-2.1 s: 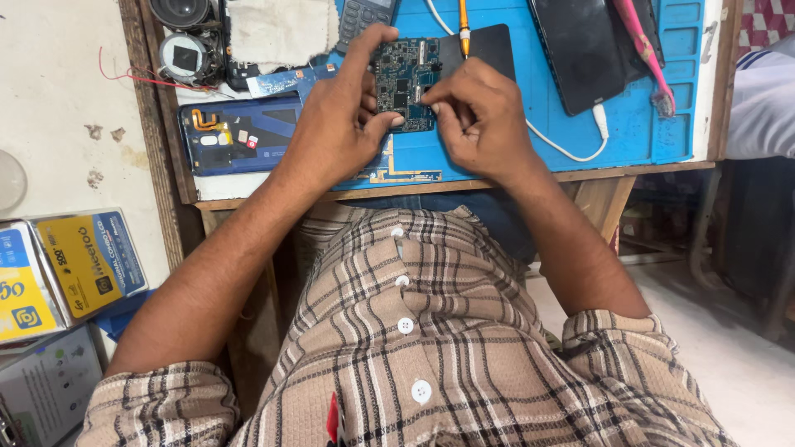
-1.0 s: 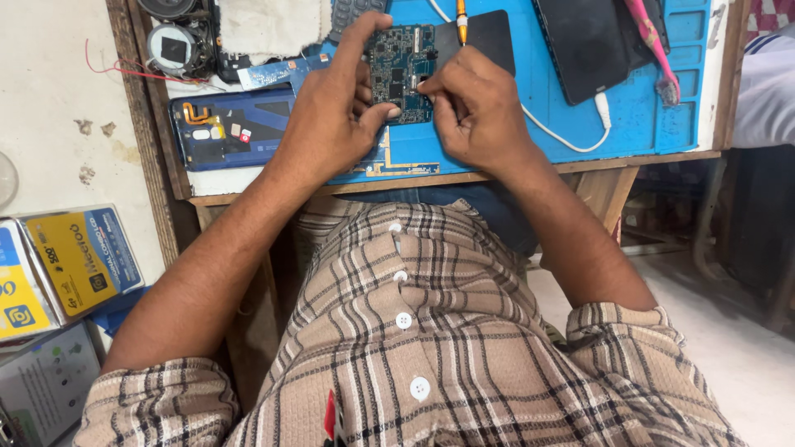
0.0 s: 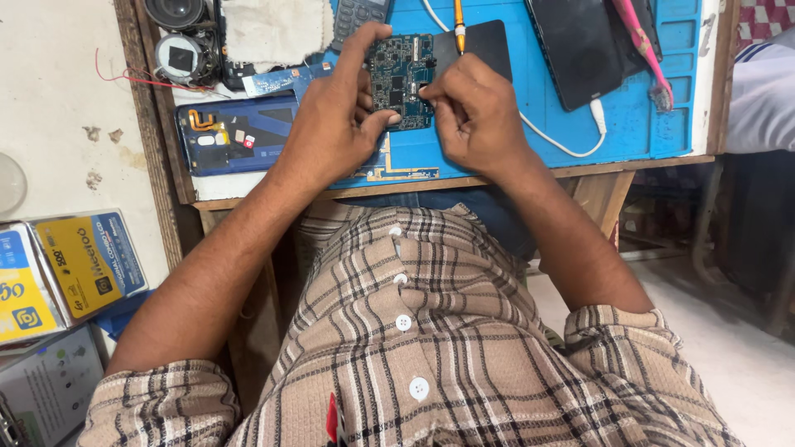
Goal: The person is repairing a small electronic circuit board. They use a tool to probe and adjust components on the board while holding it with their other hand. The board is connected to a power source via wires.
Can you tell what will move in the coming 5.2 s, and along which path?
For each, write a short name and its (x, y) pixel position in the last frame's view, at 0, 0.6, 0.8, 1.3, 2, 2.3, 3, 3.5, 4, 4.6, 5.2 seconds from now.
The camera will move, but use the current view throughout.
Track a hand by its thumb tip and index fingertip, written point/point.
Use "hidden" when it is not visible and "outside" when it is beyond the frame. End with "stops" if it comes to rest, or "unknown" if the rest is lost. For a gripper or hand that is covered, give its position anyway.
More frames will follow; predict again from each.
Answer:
left hand: (398, 118)/(384, 24) (391, 112)/(377, 9) (391, 118)/(380, 20) (391, 117)/(380, 18) (389, 116)/(380, 15) stops

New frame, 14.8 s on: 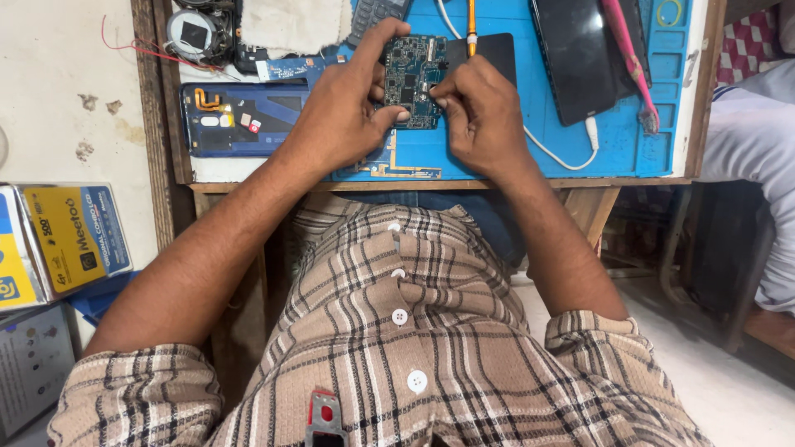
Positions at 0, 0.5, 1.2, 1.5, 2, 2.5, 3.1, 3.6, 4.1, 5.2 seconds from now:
left hand: (406, 117)/(403, 24) (405, 114)/(403, 15) (397, 112)/(400, 3) stops
right hand: (448, 95)/(440, 94) (448, 94)/(442, 88) (437, 100)/(434, 82) (433, 100)/(430, 80) (434, 98)/(436, 83) (437, 97)/(439, 85) (436, 101)/(438, 87) (436, 100)/(433, 75) (449, 90)/(447, 81) (433, 123)/(427, 115)

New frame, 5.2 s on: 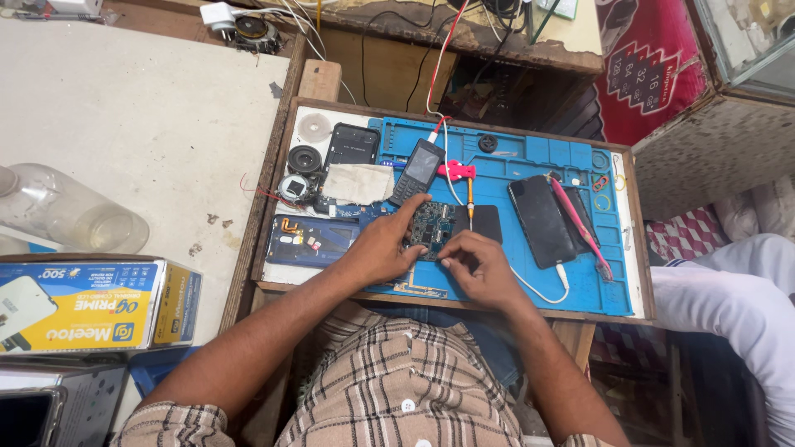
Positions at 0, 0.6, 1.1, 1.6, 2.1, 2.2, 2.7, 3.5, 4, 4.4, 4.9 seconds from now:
dark green circuit board: (431, 230) (434, 232) (438, 253) (438, 248) (440, 255) (439, 253) (429, 245) (426, 249) (429, 251) stops
blue L-shaped circuit board with gold edges: (407, 281) (407, 281) (407, 314) (406, 307) stops
left hand: (424, 251)/(426, 194) (424, 254)/(429, 196) (429, 276)/(434, 214) (429, 272)/(425, 223) (430, 277)/(432, 220) (428, 275)/(431, 217) (418, 267)/(423, 207) (416, 272)/(421, 210) (419, 272)/(426, 212) (423, 272)/(430, 208) (422, 279)/(430, 218)
right hand: (445, 262)/(442, 256) (434, 282)/(436, 278) (434, 294)/(434, 294) (450, 282)/(452, 282) (440, 313)/(441, 312) (437, 325)/(437, 320) (433, 306)/(437, 301) (418, 332)/(413, 326) (446, 280)/(449, 274) (459, 248)/(459, 232) (456, 262)/(452, 257)

